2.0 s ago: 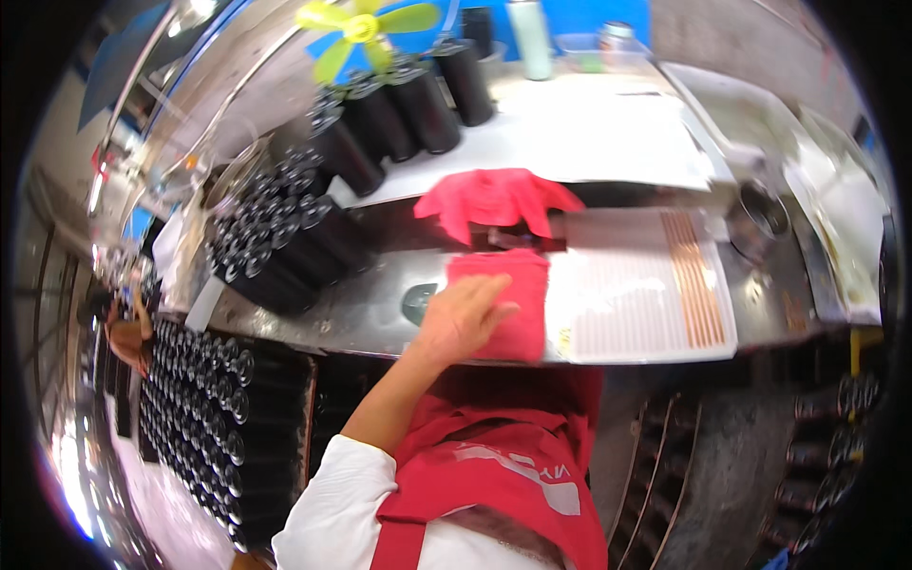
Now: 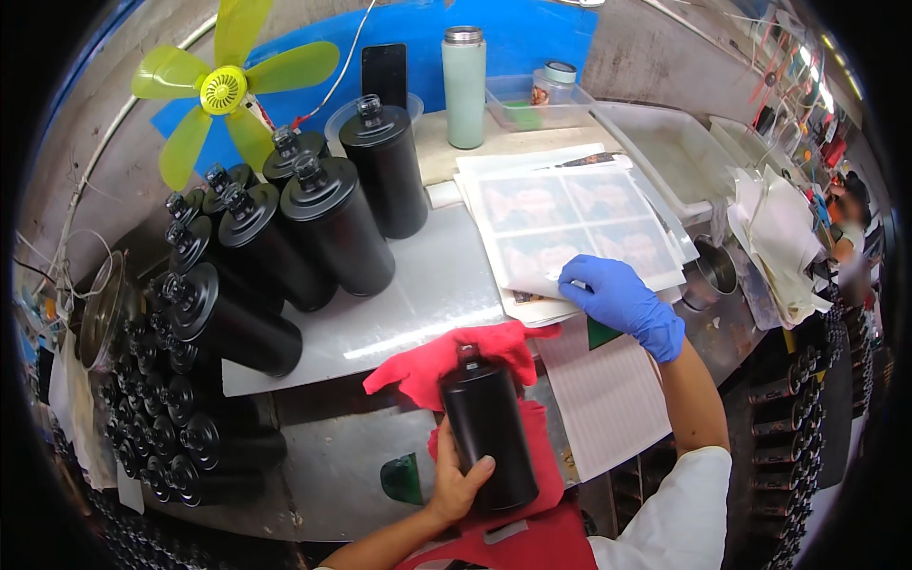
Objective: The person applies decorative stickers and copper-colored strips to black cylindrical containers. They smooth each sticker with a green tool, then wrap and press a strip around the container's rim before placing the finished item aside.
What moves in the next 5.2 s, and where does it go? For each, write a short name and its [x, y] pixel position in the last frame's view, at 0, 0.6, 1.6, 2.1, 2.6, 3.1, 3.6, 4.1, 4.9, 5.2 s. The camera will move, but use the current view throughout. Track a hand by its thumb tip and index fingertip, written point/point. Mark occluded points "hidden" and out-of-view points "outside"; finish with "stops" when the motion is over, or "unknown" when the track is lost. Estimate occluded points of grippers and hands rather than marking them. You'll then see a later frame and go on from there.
translucent white cover sheet: [567, 228] [778, 147] [769, 236] stops
decorative sticker: hidden [632, 252] [636, 250] [647, 235] [591, 494] [497, 464] [494, 446] [493, 441] stops
green scraper: [601, 332] [816, 211] [677, 289] [697, 267] [714, 479] [570, 434] [554, 428] [546, 424] [565, 487] [569, 499]
left hand: [493, 460]/[455, 407] [474, 466]/[448, 416] [484, 451]/[449, 405] [503, 446]/[467, 394] [487, 485]/[444, 420] [462, 422]/[458, 416] [441, 409]/[442, 411] [441, 400]/[439, 399] [483, 464]/[446, 407] [490, 465]/[449, 402]
right hand: [567, 290]/[566, 283] [832, 196]/[831, 195] [668, 252]/[671, 251] [690, 210]/[688, 207] [675, 419]/[669, 404] [520, 394]/[515, 388] [516, 379]/[516, 380] [511, 372]/[511, 374] [528, 451]/[533, 449] [533, 465]/[535, 463]

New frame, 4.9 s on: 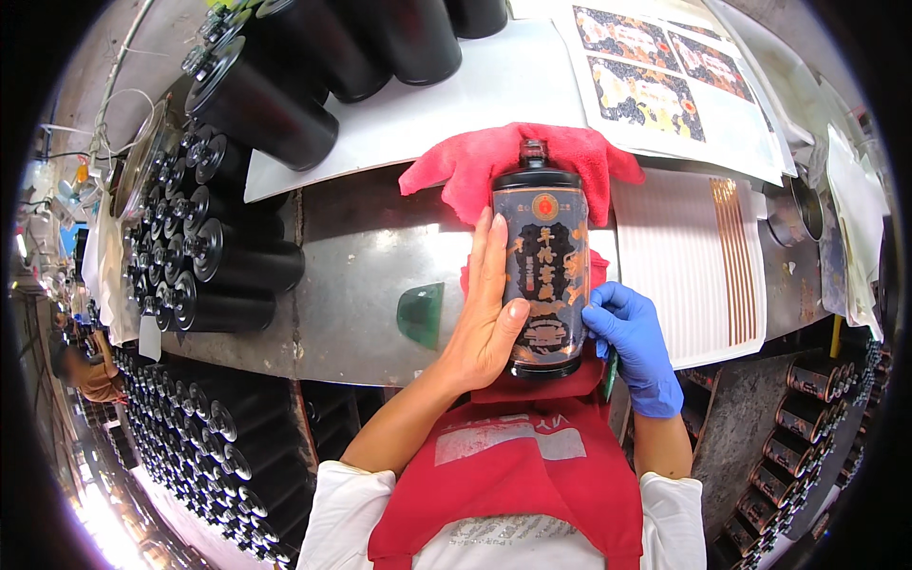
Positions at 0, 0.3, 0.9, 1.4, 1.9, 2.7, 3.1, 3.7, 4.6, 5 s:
green scraper: [610, 373] [610, 391] [600, 388] [605, 345] [615, 279] [628, 324] [525, 190] [586, 243] [637, 281] [600, 296]
dark green rounded scraper: [420, 313] [420, 313] [420, 313] [420, 313] [420, 313] [420, 313] [422, 316] [486, 229] [448, 282] [484, 306]
left hand: [525, 303]/[496, 220] [534, 305]/[501, 210] [514, 292]/[496, 210] [520, 289]/[493, 211] [532, 294]/[489, 201] [506, 309]/[457, 221] [441, 322]/[417, 293] [501, 205]/[481, 190] [458, 258]/[440, 249] [471, 285]/[459, 273]
right hand: [581, 311]/[585, 312] [581, 331]/[583, 330] [567, 342]/[579, 309] [572, 282]/[574, 269] [586, 204]/[575, 219] [626, 328]/[632, 291] [564, 228]/[540, 215] [594, 222]/[605, 189] [629, 267]/[641, 240] [605, 284]/[612, 256]

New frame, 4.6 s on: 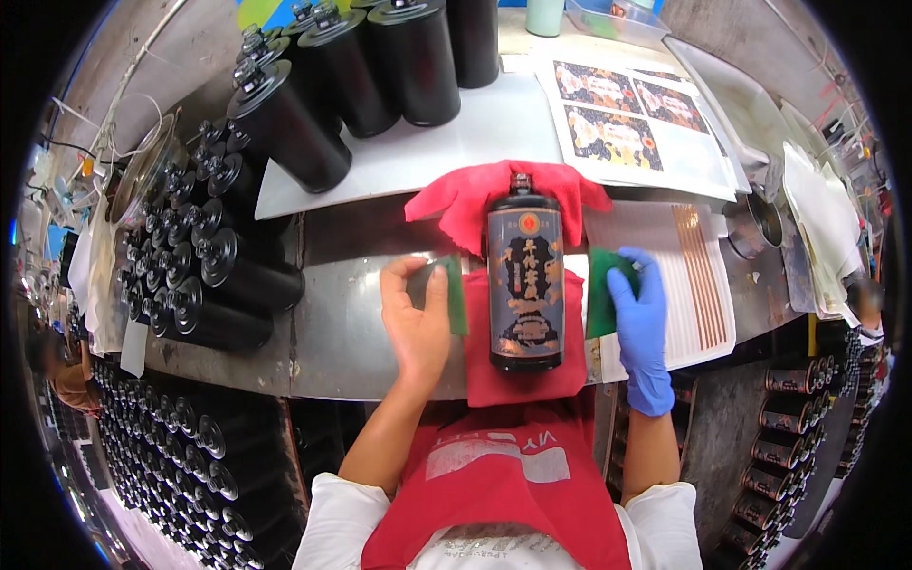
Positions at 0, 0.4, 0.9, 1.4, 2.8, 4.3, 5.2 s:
black cylindrical bottle: [526, 279] [524, 281] [524, 280] [500, 284] [523, 281] stops
decorative sticker: [526, 282] [525, 285] [524, 284] [495, 289] [547, 277] [526, 291] [543, 285]
green scraper: [607, 289] [575, 307] [546, 308] [532, 202] [534, 338] [725, 300] [760, 293]
dark green rounded scraper: [446, 292] [475, 315] [417, 318] [413, 335] stops
copper strip: hidden hidden hidden hidden hidden [711, 294] [735, 269]
left hand: [453, 274]/[437, 267] [464, 299]/[452, 289] [418, 314]/[407, 302] [475, 367]/[450, 314] [519, 372]/[489, 324] [523, 360]/[484, 285] [534, 379]/[492, 289]
right hand: [599, 277]/[608, 255] [579, 295]/[584, 273] [568, 324]/[574, 314] [548, 227]/[545, 212] [554, 346]/[537, 326] [716, 264]/[717, 269] [740, 270]/[732, 267]

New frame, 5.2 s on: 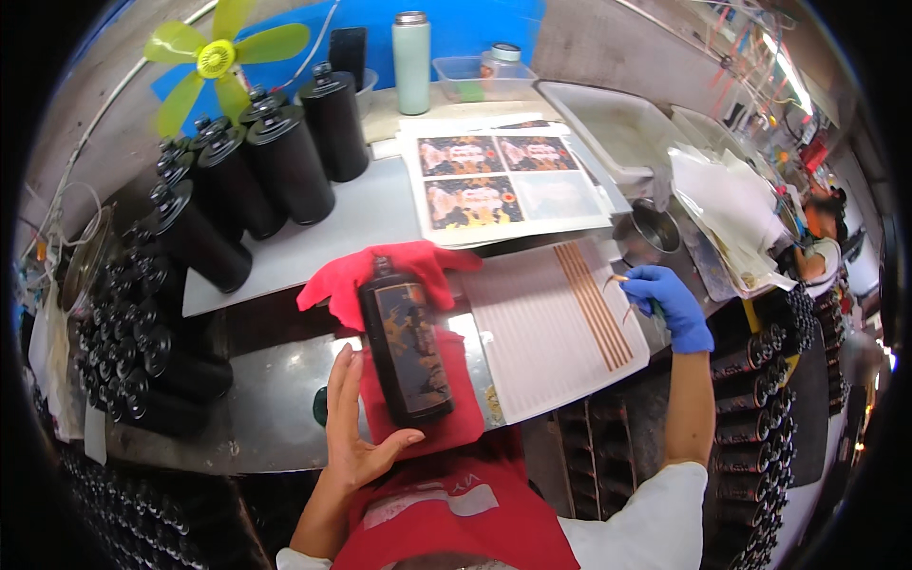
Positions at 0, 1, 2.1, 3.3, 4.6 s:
decorative sticker: [413, 348] [413, 348] [413, 348] [405, 366] hidden
green scraper: [654, 304] [500, 307] [500, 303] [498, 306] [467, 310]
copper strip: [621, 289] [403, 291] [410, 292] [404, 294] [385, 289]
left hand: [422, 427]/[366, 356] [365, 306]/[363, 303] [367, 296]/[358, 302] [438, 438]/[408, 381] [439, 424]/[422, 382]
right hand: [625, 289]/[619, 288] [454, 280]/[460, 284] [460, 280]/[467, 284] [450, 281]/[458, 286] [420, 284]/[428, 287]

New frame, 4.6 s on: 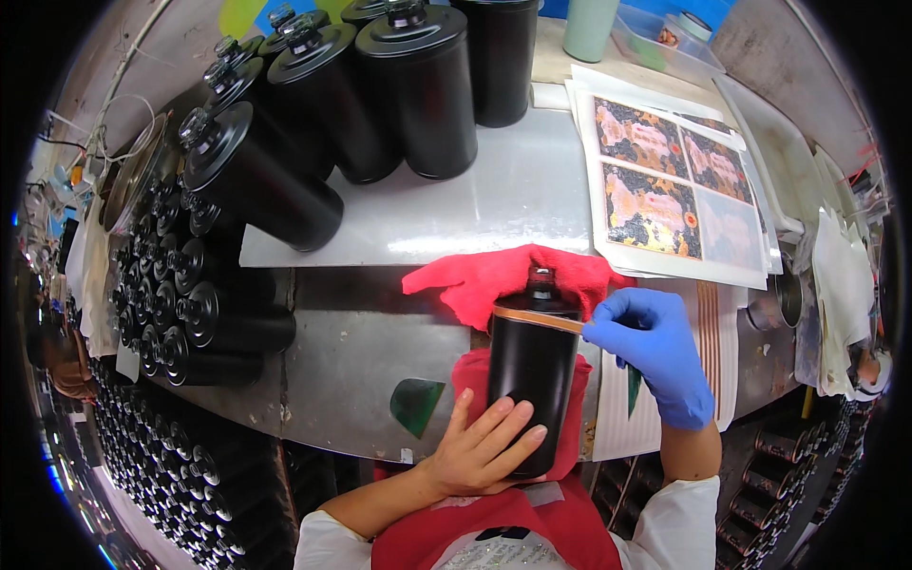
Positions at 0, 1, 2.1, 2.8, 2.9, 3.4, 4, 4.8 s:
decorative sticker: hidden hidden [564, 399] [562, 405] [569, 387] [537, 395] [500, 387] hidden
green scraper: [633, 385] [623, 374] [627, 368] [631, 354] [644, 336] [602, 340] stops
left hand: [538, 468]/[539, 427] [546, 451]/[561, 416] [533, 301]/[476, 233] [561, 318]/[481, 228] [586, 401]/[491, 283] [536, 475]/[493, 374] [507, 480]/[469, 363] [524, 480]/[502, 428]
right hand: [587, 328]/[591, 330] [577, 317]/[579, 321] [634, 347]/[620, 323] [639, 344]/[642, 300] [645, 329]/[658, 282] [606, 328]/[619, 295] [598, 327]/[601, 298] [601, 330]/[618, 297]

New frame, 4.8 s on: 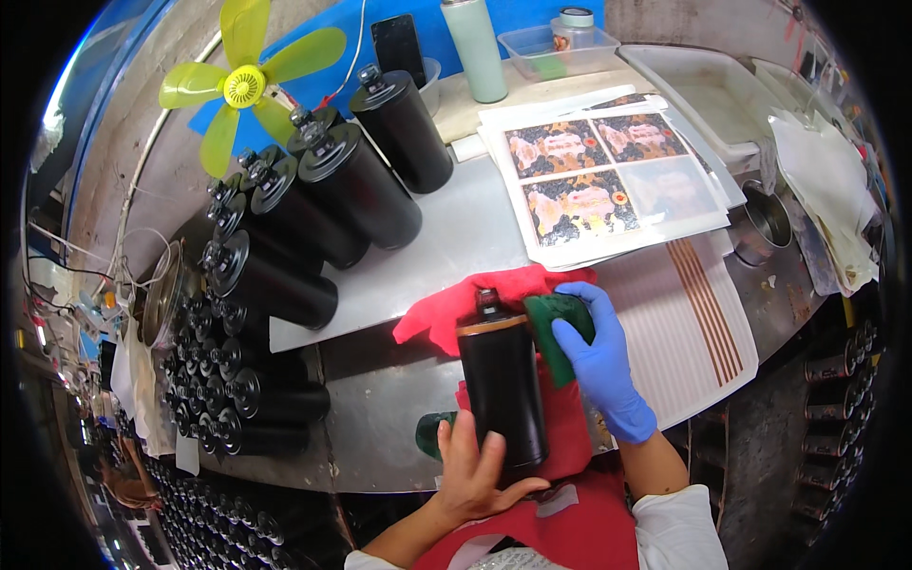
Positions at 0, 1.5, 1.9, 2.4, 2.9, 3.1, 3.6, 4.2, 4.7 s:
green scraper: [557, 333] [736, 416] [760, 441] outside [716, 456] [716, 441] [721, 440] [717, 438] [711, 430]
copper strip: [717, 304] [720, 310] [740, 361] [632, 495] [598, 442] [601, 434] stops
left hand: [539, 478]/[491, 428] [523, 466]/[463, 394] [519, 433]/[483, 385] [561, 536]/[569, 528] [492, 473]/[491, 469] [502, 465]/[500, 462] [503, 462]/[501, 462] [505, 462]/[497, 454] [512, 462]/[491, 452]
right hand: [557, 324]/[565, 292] [745, 379]/[739, 387] [762, 379]/[758, 381] [651, 524]/[659, 512] [696, 407]/[698, 411] [697, 392]/[700, 397] [703, 390]/[707, 394] [698, 388]/[702, 390] [692, 386]/[693, 391]

